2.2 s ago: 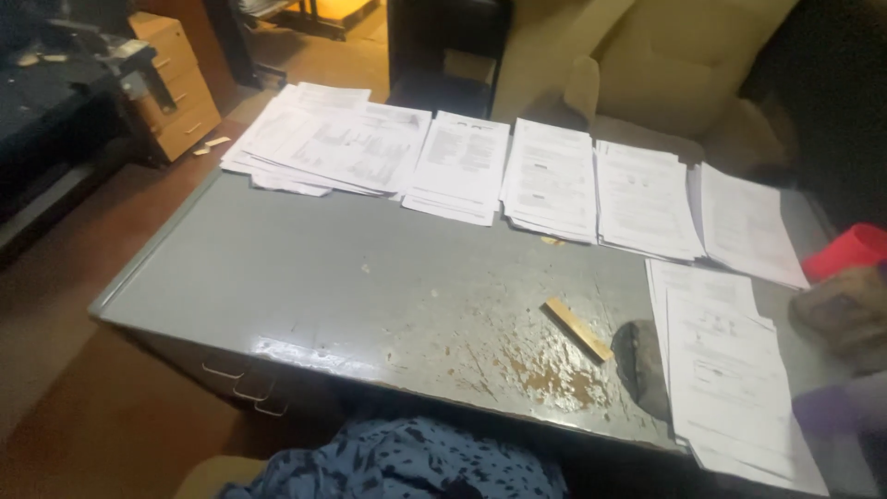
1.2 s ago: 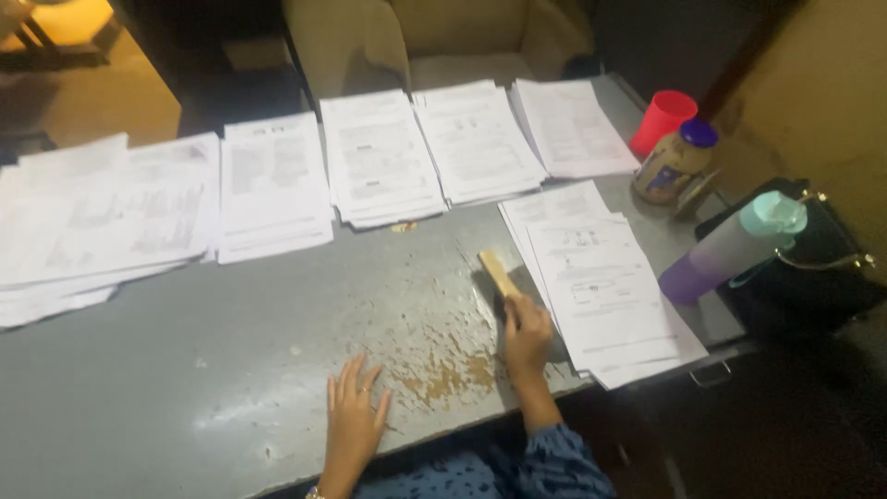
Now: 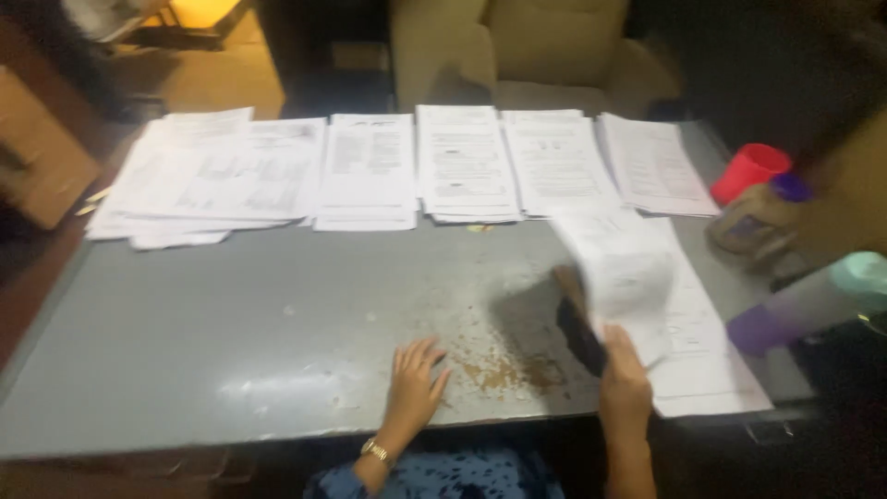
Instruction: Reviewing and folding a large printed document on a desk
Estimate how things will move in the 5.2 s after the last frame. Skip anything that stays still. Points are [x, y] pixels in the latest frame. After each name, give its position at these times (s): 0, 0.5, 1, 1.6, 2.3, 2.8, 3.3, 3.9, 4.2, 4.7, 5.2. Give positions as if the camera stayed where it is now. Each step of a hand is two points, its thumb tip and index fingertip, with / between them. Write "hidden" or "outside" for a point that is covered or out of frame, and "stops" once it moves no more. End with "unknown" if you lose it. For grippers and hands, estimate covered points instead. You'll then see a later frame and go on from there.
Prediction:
large folded printed document: [621, 280] [369, 376] [363, 384] [373, 379] [384, 376] [387, 377] [387, 380] [393, 396] [390, 425] [410, 380] [405, 363]
left hand: [447, 372]/[444, 354] [272, 385]/[282, 381] [285, 384]/[273, 374] [291, 369]/[283, 371] [311, 335]/[303, 333] [307, 332]/[302, 333] [291, 334]/[293, 332] [259, 431]/[271, 433] [264, 454]/[276, 448] [284, 452]/[301, 449] [314, 473]/[323, 463]
right hand: [614, 364]/[607, 333] [424, 461]/[413, 424] [452, 401]/[449, 387] [453, 394]/[449, 388] [457, 393]/[456, 385] [460, 392]/[457, 388] [456, 413]/[468, 377] [471, 429]/[483, 411] [476, 434]/[477, 423] [497, 391]/[496, 384] [476, 383]/[471, 360]

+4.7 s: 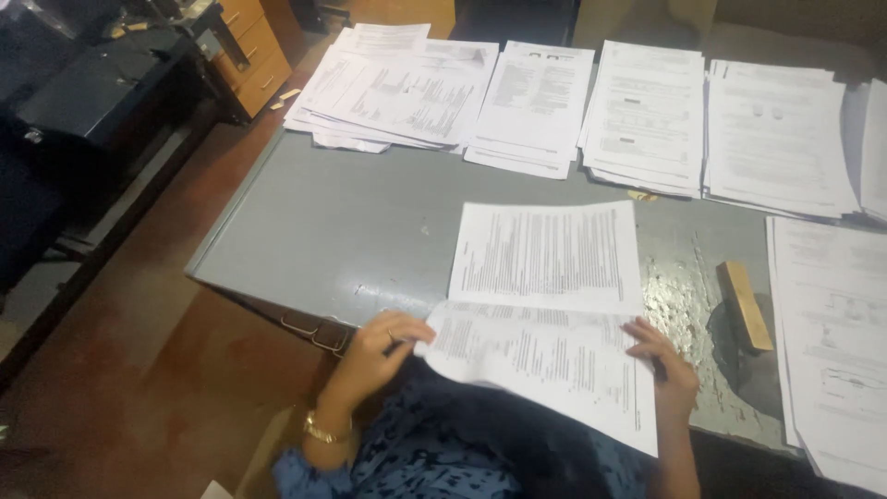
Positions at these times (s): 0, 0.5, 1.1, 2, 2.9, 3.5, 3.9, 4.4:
large folded printed document: [545, 313] [537, 298] [535, 293] [535, 297] [534, 295] [534, 298] [538, 299] [541, 300]
left hand: [414, 335]/[429, 338] [429, 364]/[438, 359] [419, 362]/[427, 364] [424, 361]/[424, 359] [430, 360]/[425, 354] [442, 348]/[429, 338] [453, 328]/[439, 316] [459, 299]/[450, 294]
right hand: [625, 357]/[627, 350] [601, 342]/[602, 318] [557, 329]/[574, 297] [553, 331]/[555, 304] [532, 337]/[556, 307] [534, 339]/[558, 310] stops

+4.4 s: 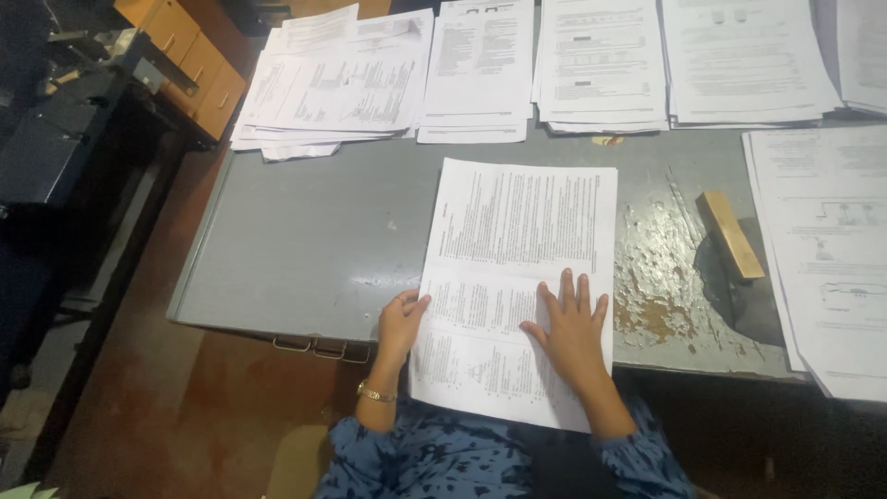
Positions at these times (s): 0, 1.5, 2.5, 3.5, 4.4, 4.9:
large folded printed document: [516, 281] [508, 305] [520, 269] [528, 260] [548, 258] [537, 255]
left hand: [432, 299]/[424, 294] [426, 301]/[415, 292] [441, 266]/[425, 252] [447, 241]/[454, 238] [487, 260]/[467, 231] [485, 260]/[467, 231]
right hand: [522, 323]/[542, 288] [593, 263]/[611, 256] [600, 234]/[617, 217] [603, 229]/[645, 200] [630, 239]/[684, 214] [647, 243]/[685, 205]

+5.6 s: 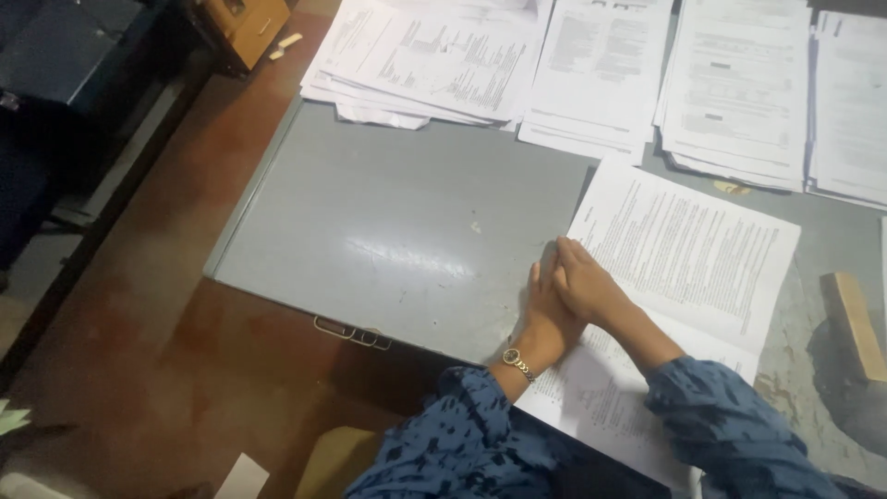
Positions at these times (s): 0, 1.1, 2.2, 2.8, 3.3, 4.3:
large folded printed document: [665, 308] [662, 304] [669, 299] [674, 289] [680, 291] [687, 291]
left hand: [595, 309]/[581, 263] [595, 299]/[584, 260] [599, 298]/[580, 262] [569, 272]/[577, 250] [554, 319]/[571, 275] [533, 385]/[556, 323]
right hand: [559, 268]/[556, 244] [558, 222]/[580, 194] [589, 176]/[594, 158] [575, 217]/[578, 188] [579, 213]/[589, 187] [582, 213]/[592, 189]

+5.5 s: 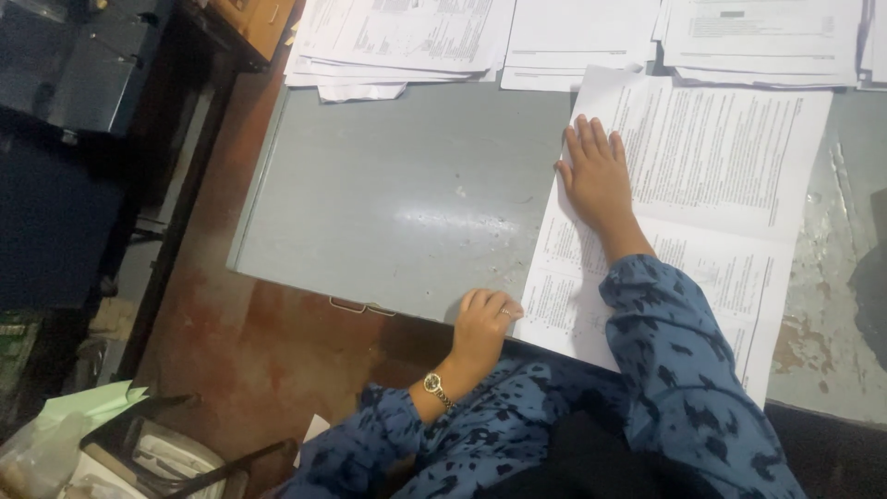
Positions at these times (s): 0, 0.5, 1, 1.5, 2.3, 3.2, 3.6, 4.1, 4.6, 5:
large folded printed document: [675, 233] [674, 234] [665, 254] [650, 295] [633, 327] [674, 245] [660, 250] stops
left hand: [523, 312]/[517, 310] [518, 339]/[510, 337] [523, 352]/[545, 329] [496, 372]/[512, 374] [528, 310]/[538, 298] [538, 280]/[525, 269] [539, 279]/[527, 255] [544, 282]/[539, 256] [592, 305]/[609, 276] [576, 298]/[565, 260]
right hand: [555, 159]/[567, 128] [555, 162]/[568, 129] [579, 259]/[578, 228] [759, 377]/[740, 325] [748, 387]/[735, 360] [733, 339]/[785, 331] [733, 333]/[759, 331] [735, 335]/[746, 330] stops

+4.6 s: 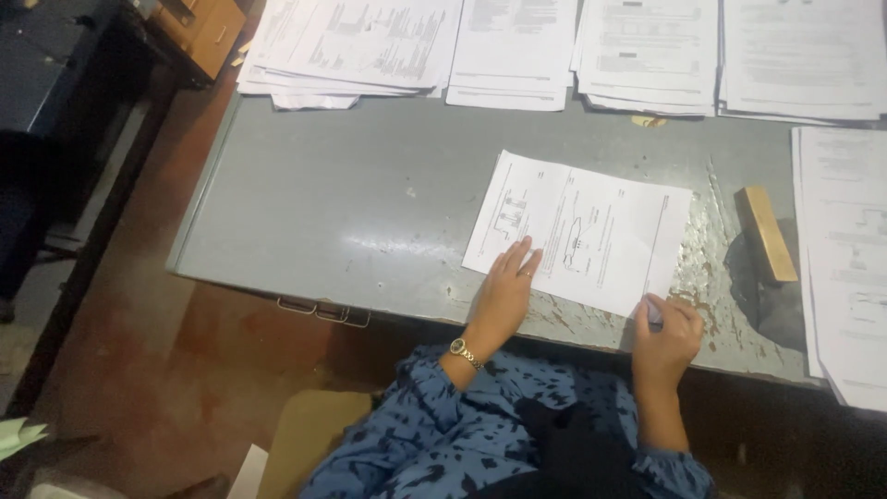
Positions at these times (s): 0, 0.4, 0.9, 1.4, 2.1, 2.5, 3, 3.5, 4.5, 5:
large folded printed document: [578, 233] [581, 234] [583, 234] [581, 232] [587, 228] [584, 256] [601, 338] [586, 327] [552, 246] [536, 238]
left hand: [527, 279]/[541, 253] [514, 275]/[504, 242] [531, 253]/[522, 225] [554, 252]/[565, 217] [537, 194]/[515, 164] [508, 198]/[499, 200] [491, 299]/[484, 306] [502, 327]/[498, 329] [574, 315]/[561, 264] [572, 294]/[572, 244]
right hand: [644, 306]/[650, 300] [644, 305]/[652, 299] [645, 306]/[650, 301] [644, 299]/[649, 280] [607, 258]/[633, 225] [611, 287]/[632, 251] [565, 330]/[569, 292] [493, 359]/[536, 309] [663, 302]/[683, 287] [629, 299]/[632, 273]

